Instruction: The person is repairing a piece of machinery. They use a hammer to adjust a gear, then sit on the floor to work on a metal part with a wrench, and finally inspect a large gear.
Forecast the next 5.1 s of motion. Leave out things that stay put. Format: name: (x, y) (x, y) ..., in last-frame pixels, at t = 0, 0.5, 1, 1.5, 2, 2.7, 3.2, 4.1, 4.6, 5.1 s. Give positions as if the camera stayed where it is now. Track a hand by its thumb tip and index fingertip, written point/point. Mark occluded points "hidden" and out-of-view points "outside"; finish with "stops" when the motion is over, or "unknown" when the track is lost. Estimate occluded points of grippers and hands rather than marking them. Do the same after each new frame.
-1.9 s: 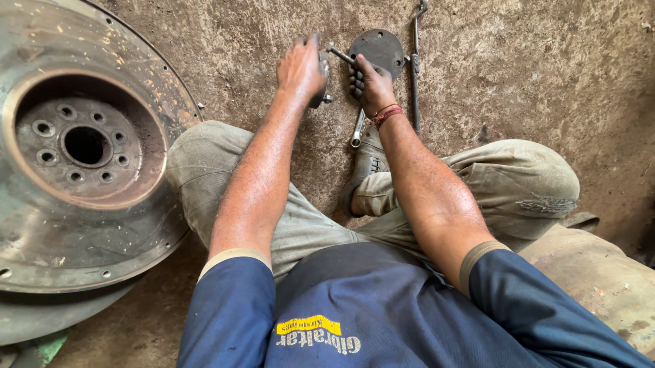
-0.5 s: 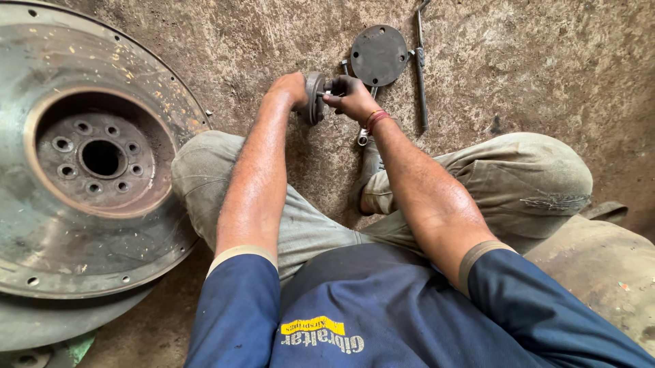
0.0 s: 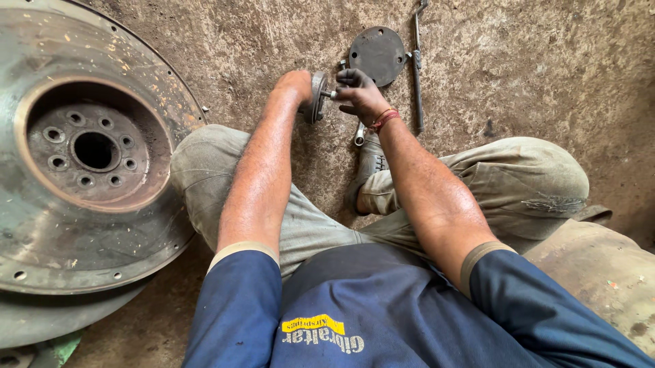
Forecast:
small thick metal flange with holes: (316, 97) (316, 98) (317, 98) (316, 98) (323, 98) (328, 103) (329, 105) (340, 96) stops
steel hex bolt: (327, 94) (329, 95) (331, 94) (333, 95) (339, 93) (342, 99) (337, 90) (328, 70) stops
left hand: (309, 104)/(310, 94) (311, 104)/(312, 96) (312, 105)/(312, 94) (312, 102)/(313, 97) (320, 105)/(318, 104) (328, 108)/(331, 105) (317, 113)/(319, 106) (310, 74)/(310, 74) stops
right hand: (326, 85)/(331, 73) (329, 74)/(328, 89) (326, 91)/(331, 83) (330, 80)/(330, 80) (337, 76)/(334, 89) (335, 81)/(329, 84) (322, 82)/(332, 87) (332, 65)/(328, 51) (329, 56)/(326, 51) (333, 44)/(332, 73)

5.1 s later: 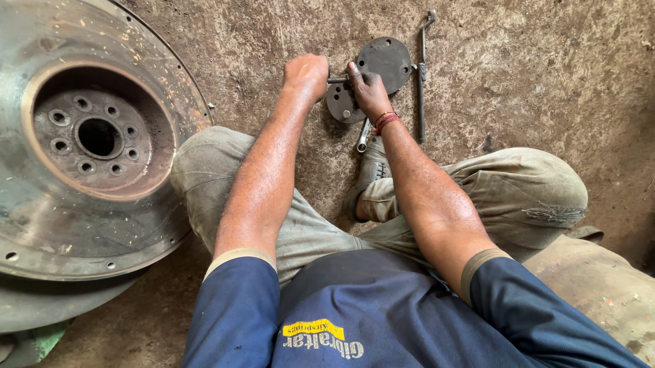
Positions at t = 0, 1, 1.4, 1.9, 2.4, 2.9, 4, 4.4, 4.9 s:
small thick metal flange with holes: (346, 102) (346, 102) (346, 102) (346, 102) (346, 102) (346, 102) (346, 102) (356, 90) (344, 92)
steel hex bolt: (338, 80) (338, 70) (323, 70) (334, 5) (365, 10) (362, 20) (348, 34) (341, 35) (353, 53)
left hand: (315, 78)/(317, 80) (315, 82)/(318, 74) (300, 80)/(302, 73) (330, 12)/(329, 14) (358, 34)/(357, 28) (350, 36)/(348, 23) (341, 41)/(341, 31) (360, 62)/(353, 35) (332, 88)/(324, 88)
right hand: (343, 52)/(339, 80) (347, 51)/(352, 44) (349, 48)/(349, 48) outside (390, 15)/(390, 3) (385, 17)/outside (371, 72)/(377, 64) (336, 119)/(346, 117) (344, 99)/(346, 94)

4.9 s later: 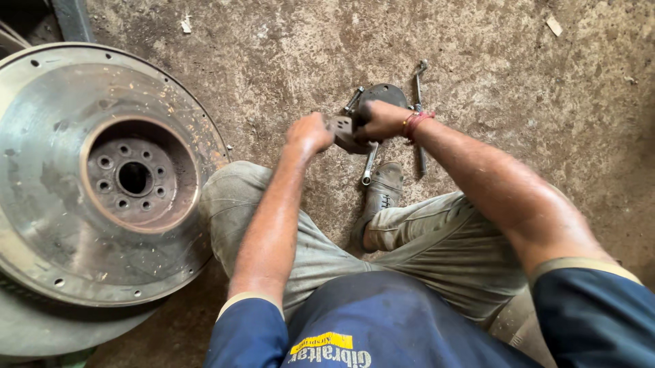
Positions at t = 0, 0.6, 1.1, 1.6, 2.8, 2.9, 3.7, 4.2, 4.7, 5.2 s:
small thick metal flange with holes: (346, 134) (334, 140) (332, 128) (342, 121) (335, 126) (335, 126) (335, 127) (339, 128) (336, 125) (335, 132)
left hand: (337, 130)/(330, 130) (322, 155)/(326, 141) (338, 140)/(325, 138) (350, 135)/(325, 104) (347, 145)/(321, 115) (347, 145)/(321, 116) (343, 147)/(322, 120) (340, 142)/(324, 119) (337, 137)/(323, 112) (326, 133)/(324, 131)
right hand: (348, 138)/(349, 134) (327, 136)/(323, 135) (338, 117)/(336, 128) (333, 107)/(331, 118) (335, 111)/(333, 120) (335, 114)/(335, 107) (334, 121)/(335, 115) (337, 111)/(334, 120) (323, 108)/(327, 115) (327, 126)/(339, 126)

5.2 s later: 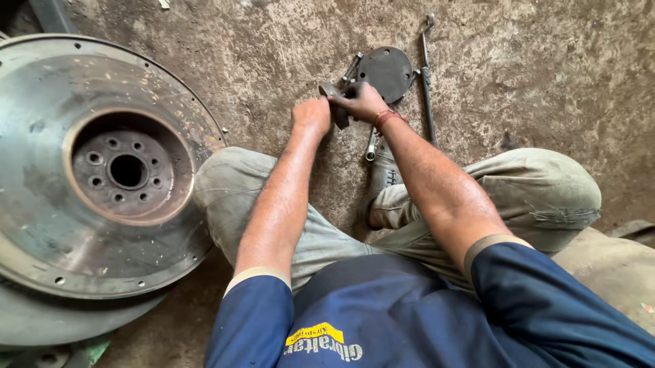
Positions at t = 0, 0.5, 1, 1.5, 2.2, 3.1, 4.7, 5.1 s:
large toothed flywheel: (123, 170) (123, 170) (123, 170) (123, 170) (123, 170) (121, 155) (120, 173) (116, 166)
small thick metal flange with holes: (335, 104) (336, 102) (340, 100) (485, 57) (464, 118) hidden hidden hidden
steel hex bolt: hidden (322, 108) (318, 100) (341, 99) hidden (185, 47) hidden hidden
left hand: (325, 106)/(324, 103) (318, 116)/(311, 119) (315, 114)/(310, 112) (331, 112)/(328, 113) (334, 98)/(327, 91) (13, 160)/outside outside outside
right hand: (325, 99)/(339, 97) (328, 100)/(339, 90) (333, 94)/(352, 100) (476, 28)/(458, 45) (316, 52)/(315, 72) (197, 78)/(180, 75) outside outside

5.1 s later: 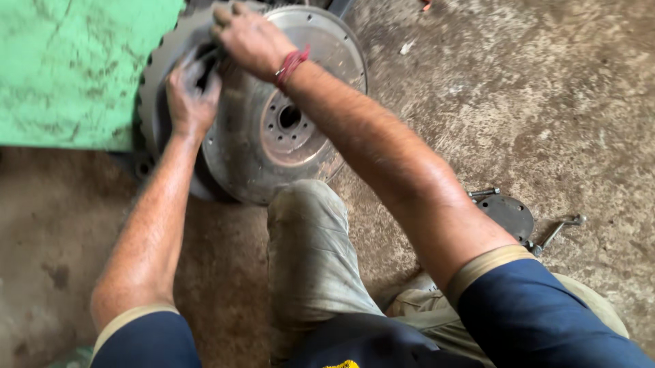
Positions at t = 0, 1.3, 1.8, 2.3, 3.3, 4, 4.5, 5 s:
large toothed flywheel: (285, 112) (364, 97) (389, 81) (430, 90) (419, 106) (417, 104) (417, 104) (420, 116)
steel hex bolt: hidden hidden (492, 13) (555, 99) hidden hidden hidden (470, 81)
left hand: (214, 69)/(215, 51) (404, 56)/(398, 34) (469, 82)/(454, 30) (523, 103)/(487, 81) (433, 160)/(431, 144) (436, 80)/(455, 43) (428, 83)/(445, 38) (443, 109)/(470, 72)

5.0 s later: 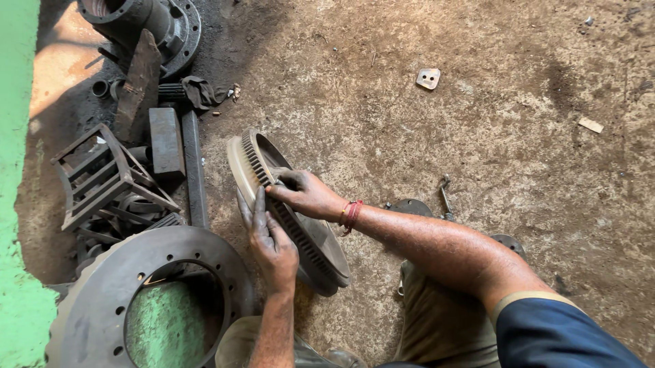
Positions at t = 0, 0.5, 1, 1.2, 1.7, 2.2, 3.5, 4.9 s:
right hand: (269, 190)/(264, 177) (271, 191)/(266, 177) (272, 191)/(268, 180) (273, 189)/(272, 183) (274, 189)/(277, 188) (276, 188)/(275, 185) (276, 188)/(275, 180) (276, 185)/(277, 186)

